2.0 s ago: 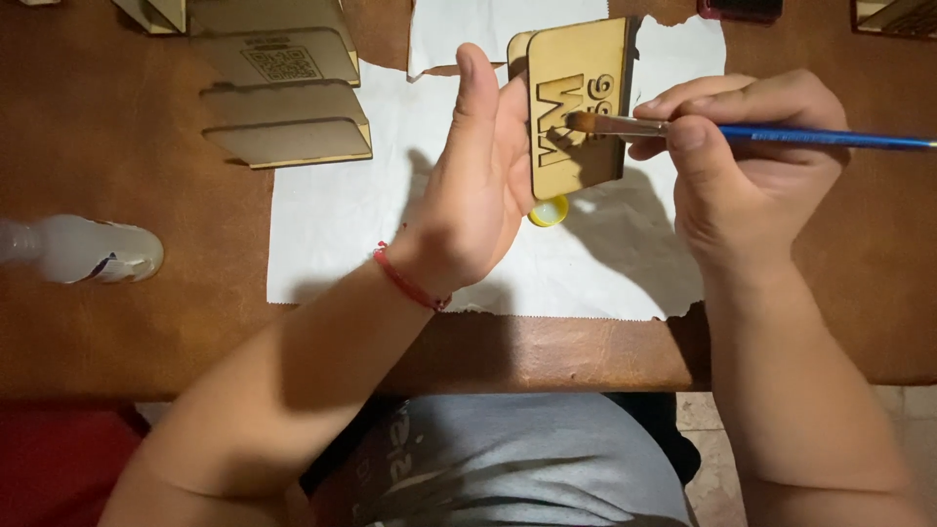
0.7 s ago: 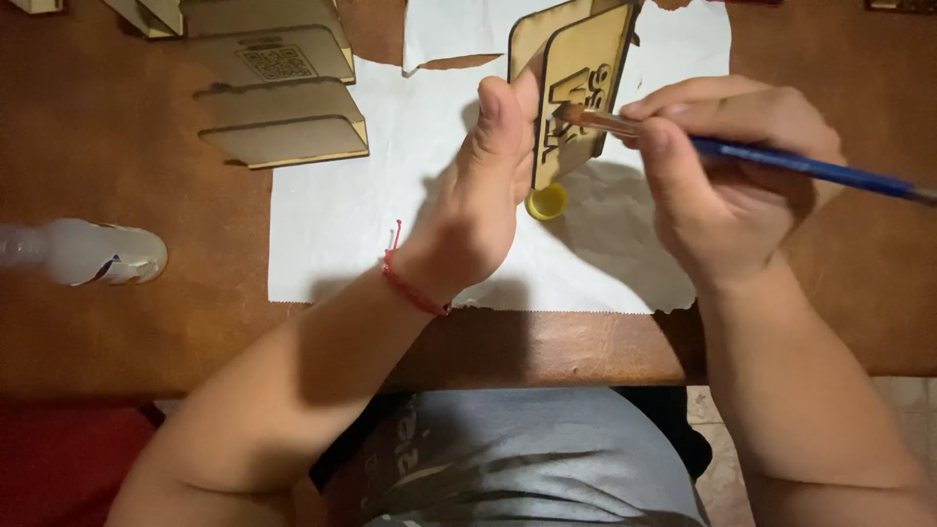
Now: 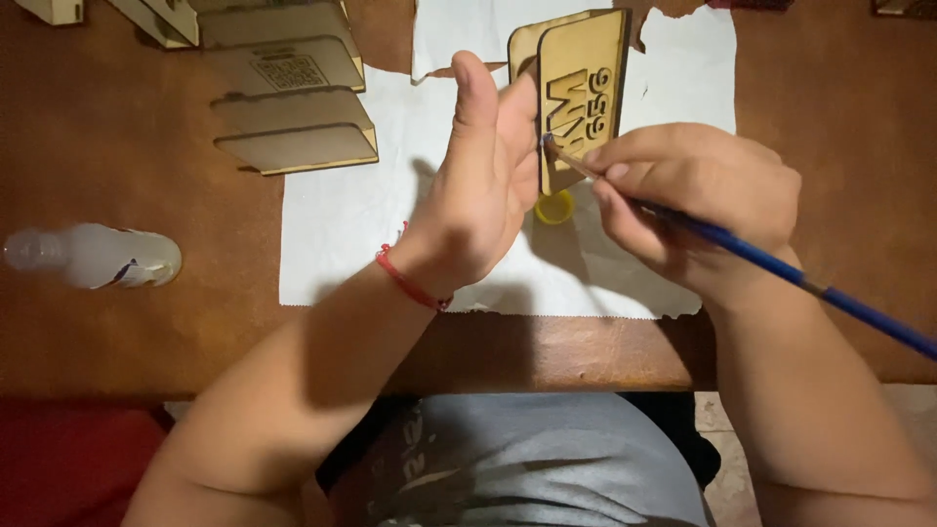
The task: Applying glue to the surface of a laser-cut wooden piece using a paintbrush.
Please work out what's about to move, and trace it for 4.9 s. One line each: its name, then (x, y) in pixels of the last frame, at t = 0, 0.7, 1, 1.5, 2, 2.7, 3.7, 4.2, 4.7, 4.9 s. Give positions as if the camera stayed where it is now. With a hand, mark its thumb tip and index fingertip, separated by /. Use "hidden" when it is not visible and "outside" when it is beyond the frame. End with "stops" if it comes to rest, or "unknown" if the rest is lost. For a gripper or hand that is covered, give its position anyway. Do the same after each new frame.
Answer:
wooden holder with KM 656 lettering: (577, 97) (565, 93) (579, 99) (581, 102) (607, 127) (601, 114) (600, 113) (607, 101) (599, 106) (595, 103)
blue-handled paintbrush: (744, 250) (743, 226) (746, 198) (748, 200) (782, 167) (792, 207) (788, 188) (788, 208) (783, 185) (785, 197)
left hand: (456, 67)/(586, 47) (447, 67)/(581, 30) (464, 79)/(586, 43) (469, 81)/(592, 47) (501, 96)/(616, 71) (498, 99)/(600, 64) (471, 87)/(618, 63) (499, 115)/(627, 33) (459, 88)/(632, 56) (460, 90)/(621, 48)
right hand: (590, 182)/(616, 185) (583, 192)/(611, 203) (629, 151)/(648, 153) (592, 167)/(621, 183) (691, 128)/(709, 120) (644, 131)/(671, 148) (662, 157)/(676, 154) (631, 173)/(646, 170) (656, 163)/(670, 159) (649, 152)/(655, 162)

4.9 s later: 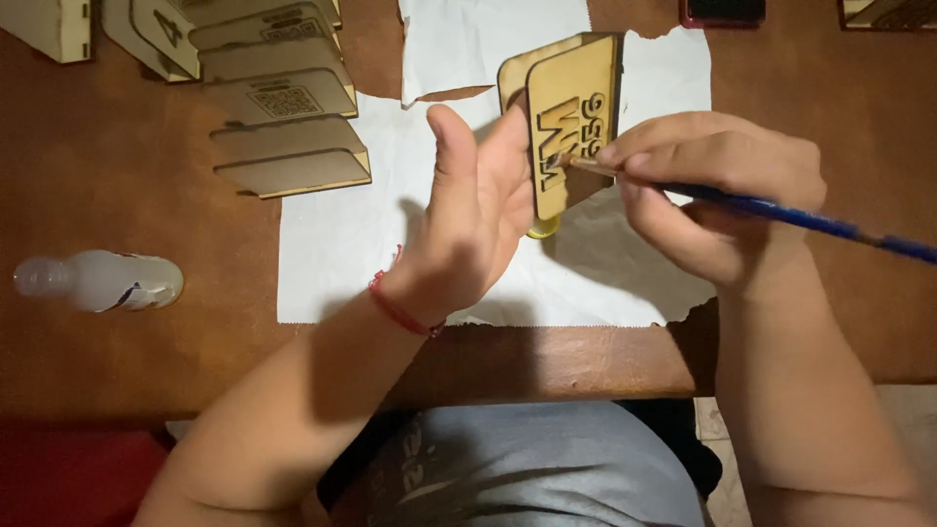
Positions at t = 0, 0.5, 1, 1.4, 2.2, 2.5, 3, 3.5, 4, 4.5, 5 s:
wooden holder with KM 656 lettering: (567, 123) (569, 115) (565, 114) (567, 116) (571, 102) (570, 99) (572, 101) (571, 100) (571, 93) stops
blue-handled paintbrush: (750, 205) (764, 210) (760, 189) (759, 163) (756, 155) (771, 155) (747, 182) (751, 145) (736, 215) (738, 262) (747, 204)
left hand: (435, 117)/(592, 70) (444, 133)/(589, 69) (437, 130)/(588, 66) (395, 124)/(589, 65) (398, 144)/(580, 62) (392, 139)/(585, 59) (404, 166)/(583, 67) (397, 160)/(579, 64) (423, 197)/(556, 34) (447, 228)/(551, 34) (409, 181)/(558, 47)
right hand: (622, 167)/(628, 175) (624, 155)/(646, 174) (620, 163)/(643, 164) (646, 135)/(675, 153) (668, 119)/(651, 144) (711, 123)/(722, 137) (657, 136)/(628, 163) (690, 137)/(699, 138) (641, 166)/(633, 193) (622, 200)/(639, 227) (651, 166)/(665, 175)

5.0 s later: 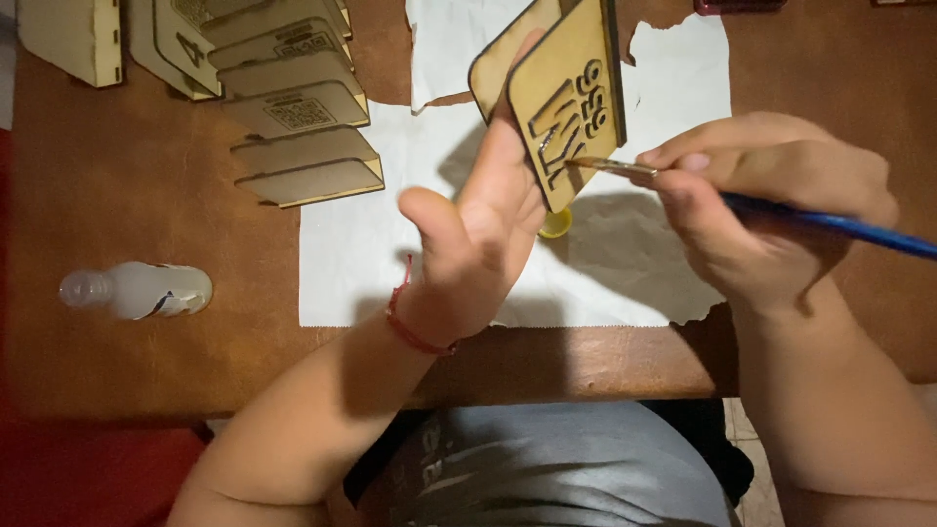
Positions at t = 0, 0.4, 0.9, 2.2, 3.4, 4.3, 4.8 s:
wooden holder with KM 656 lettering: (561, 100) (543, 92) (538, 80) (573, 102) (589, 101) stops
blue-handled paintbrush: (756, 206) (749, 162) (770, 166) (785, 182) (768, 167) (766, 246) (773, 178)
left hand: (403, 200)/(555, 55) (330, 113)/(543, 33) (340, 153)/(529, 39) (411, 194)/(580, 90) (449, 215)/(574, 63) (473, 221)/(569, 60) (464, 216)/(573, 55)
right hand: (654, 171)/(671, 179) (677, 163)/(715, 139) (668, 123)/(706, 138) (672, 134)/(699, 156) (659, 141)/(660, 181) (644, 195)/(656, 198) (693, 129)/(689, 162)

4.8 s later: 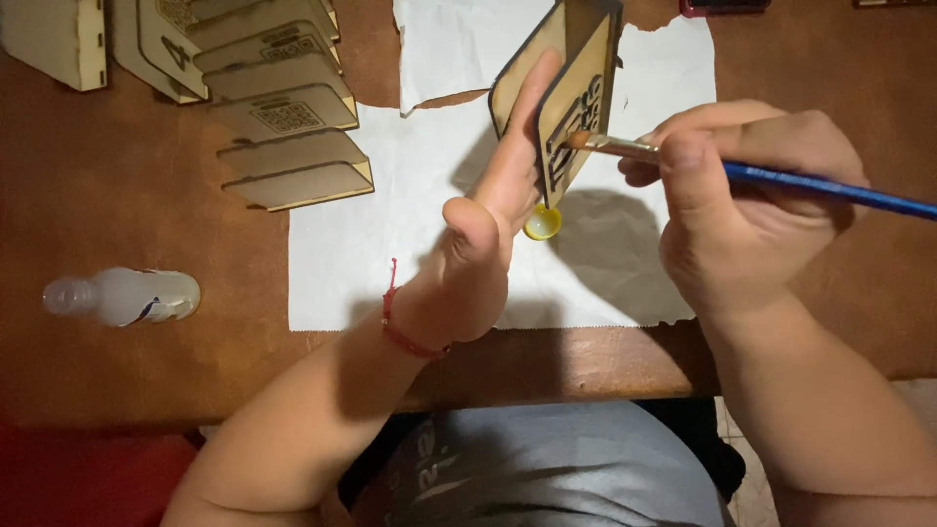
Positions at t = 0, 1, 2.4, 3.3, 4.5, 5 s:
wooden holder with KM 656 lettering: (567, 100) (583, 96) (598, 145) (584, 134) (564, 144) (561, 137)
blue-handled paintbrush: (757, 174) (745, 153) (773, 189) (860, 98) (808, 125) (814, 121)
left hand: (446, 214)/(558, 52) (503, 251)/(574, 62) (456, 168)/(596, 113) (381, 99)/(586, 83) (419, 118)/(585, 72) (426, 133)/(567, 53)
right hand: (677, 125)/(675, 158) (646, 157)/(660, 163) (694, 170)/(699, 171) (903, 57)/(872, 78) (678, 70)/(690, 92) (692, 57)/(695, 83)

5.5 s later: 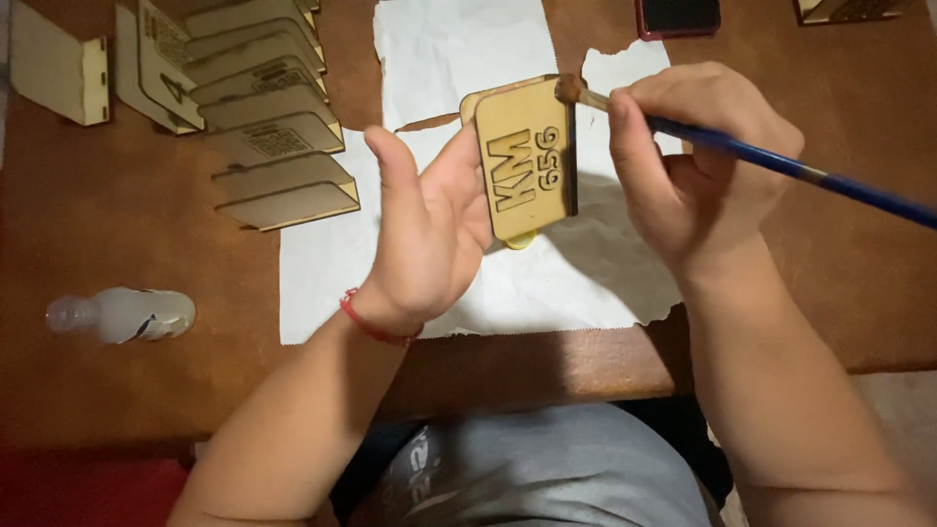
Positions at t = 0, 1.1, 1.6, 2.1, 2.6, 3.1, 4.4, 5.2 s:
wooden holder with KM 656 lettering: (524, 157) (496, 150) (491, 149) (485, 138) (493, 106) (507, 111) (491, 130) (533, 158)
blue-handled paintbrush: (750, 152) (704, 205) (672, 236) (660, 188) (711, 95) (802, 67) (716, 163) (754, 197)
left hand: (369, 139)/(537, 93) (338, 96)/(518, 88) (332, 100)/(510, 86) (319, 115)/(503, 68) (303, 112)/(468, 59) (346, 127)/(465, 67) (320, 173)/(443, 60) (377, 185)/(512, 84)
right hand: (622, 88)/(632, 110) (550, 193)/(562, 199) (529, 240)/(532, 227) (528, 176)/(551, 181) (659, 74)/(671, 93) (758, 38)/(761, 62) (608, 131)/(618, 142) (584, 151)/(576, 167)

